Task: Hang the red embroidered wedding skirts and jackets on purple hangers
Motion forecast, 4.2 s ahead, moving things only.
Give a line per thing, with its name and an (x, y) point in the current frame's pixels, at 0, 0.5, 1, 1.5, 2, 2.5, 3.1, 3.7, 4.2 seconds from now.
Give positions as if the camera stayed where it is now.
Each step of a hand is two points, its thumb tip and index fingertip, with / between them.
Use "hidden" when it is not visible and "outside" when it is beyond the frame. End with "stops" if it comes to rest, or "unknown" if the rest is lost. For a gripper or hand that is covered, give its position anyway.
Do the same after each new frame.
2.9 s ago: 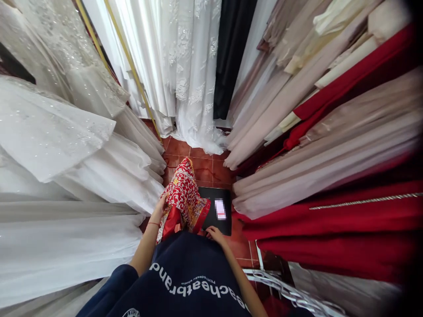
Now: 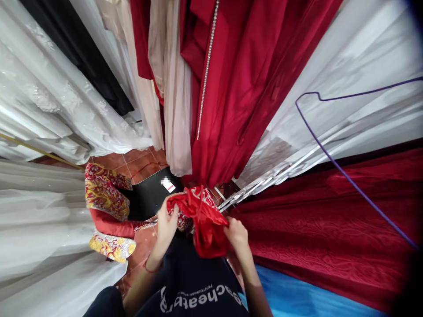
red embroidered wedding skirt: (202, 220) (210, 208) (219, 196) (241, 197) (255, 209) (261, 218) (263, 203) (273, 196) (269, 182)
left hand: (178, 203)/(181, 196) (182, 179)/(185, 173) (204, 174)/(206, 174) (187, 178)/(190, 184) (230, 190)/(234, 176) (244, 211)/(245, 198) (231, 180)/(234, 177) (249, 147)/(245, 150) (277, 129)/(272, 133)
right hand: (223, 227)/(221, 219) (252, 202)/(248, 204) (251, 202)/(249, 206) (302, 216)/(299, 221) (301, 215)/(299, 223) (303, 220)/(300, 227) (319, 202)/(321, 215) (338, 231)/(345, 229) (301, 235)/(296, 242)

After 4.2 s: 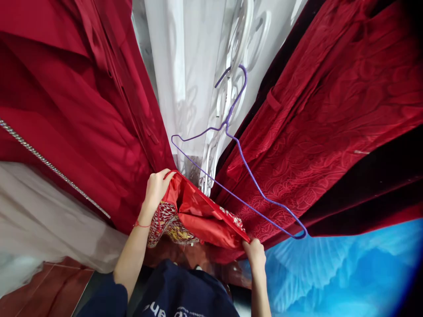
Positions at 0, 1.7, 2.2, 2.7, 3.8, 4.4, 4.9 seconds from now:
red embroidered wedding skirt: (198, 216) (212, 193) (210, 196) (219, 206) (240, 211) (228, 209) (219, 201)
purple wire hanger: (228, 163) (228, 163) (228, 163) (246, 159) (236, 154) (231, 153) (229, 153)
left hand: (173, 172)/(173, 174) (176, 127)/(169, 127) (169, 132)/(163, 136) (201, 152)/(196, 138) (193, 159)/(188, 158) (193, 159)/(189, 159) (184, 152)/(181, 145)
right hand: (242, 232)/(244, 240) (268, 191)/(267, 197) (272, 195)/(274, 196) (298, 191)/(297, 190) (382, 165)/(376, 182) (309, 147)/(303, 161) (280, 168)/(289, 166)

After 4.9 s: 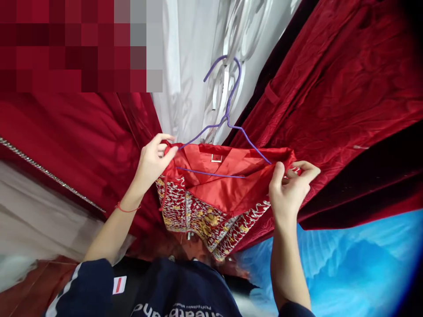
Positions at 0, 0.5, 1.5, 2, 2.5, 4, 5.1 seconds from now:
red embroidered wedding skirt: (215, 198) (208, 195) (205, 199) (206, 196) (218, 191) (202, 189) (197, 192)
purple wire hanger: (225, 148) (223, 136) stops
left hand: (178, 148)/(175, 140) (160, 153)/(163, 144) (191, 163)/(195, 159) (172, 121)/(170, 109) (175, 200)/(177, 200) (181, 203)/(184, 208) (181, 203)/(183, 206)
right hand: (277, 163)/(285, 161) (233, 179)/(252, 158) (192, 155)/(194, 145) (197, 156)/(199, 147) (183, 199)/(183, 199) (174, 177)/(171, 182) (175, 147)/(181, 149)

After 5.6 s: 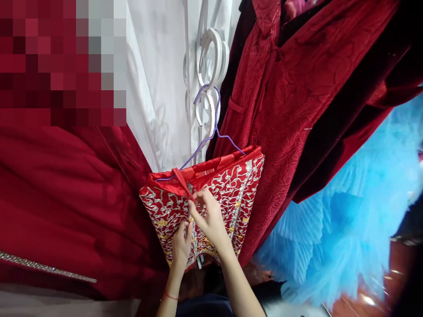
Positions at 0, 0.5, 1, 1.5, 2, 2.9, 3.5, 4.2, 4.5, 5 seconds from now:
left hand: (189, 225)/(192, 228) (177, 225)/(181, 230) (188, 212)/(193, 210) (188, 214)/(190, 211) (198, 229)/(200, 233) (203, 228)/(205, 238) (190, 217)/(185, 211) (187, 215)/(190, 214) (178, 203)/(181, 203) (178, 199)/(177, 192)
right hand: (192, 200)/(192, 201) (191, 245)/(184, 240) (195, 269)/(187, 277) (203, 227)/(199, 224) (187, 184)/(181, 177) (191, 205)/(190, 192) (205, 227)/(205, 228) (199, 209)/(195, 199) (200, 196)/(196, 197) (211, 182)/(208, 178)

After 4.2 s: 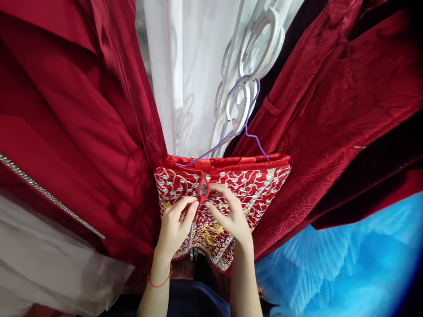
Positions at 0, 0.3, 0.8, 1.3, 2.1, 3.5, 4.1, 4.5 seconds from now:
left hand: (195, 203)/(198, 204) (189, 190)/(191, 191) (189, 186)/(190, 179) (180, 186)/(186, 179) (211, 198)/(209, 199) (172, 169)/(171, 171) (192, 189)/(190, 185) (185, 195)/(186, 193)
right hand: (207, 202)/(206, 191) (212, 189)/(207, 189) (227, 178)/(223, 174) (226, 185)/(221, 189) (226, 207)/(219, 200) (239, 178)/(232, 171) (211, 194)/(219, 185) (223, 193)/(221, 192)

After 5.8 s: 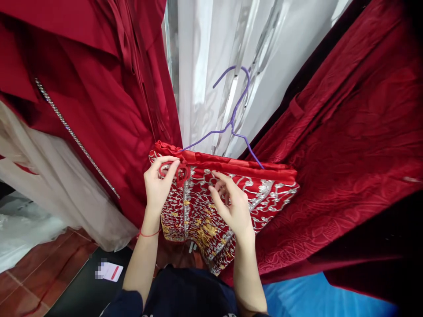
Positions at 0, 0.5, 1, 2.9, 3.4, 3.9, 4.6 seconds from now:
red embroidered wedding skirt: (211, 207) (217, 208) (211, 207) (143, 235) stops
red and gold embroidered jacket: hidden outside outside hidden outside outside (81, 271)
left hand: (180, 161)/(177, 159) (184, 164)/(181, 164) (149, 225)/(153, 224) unknown
right hand: (212, 187)/(212, 172) (227, 202)/(224, 195) (249, 187)/(268, 169) outside outside/(76, 312) unknown

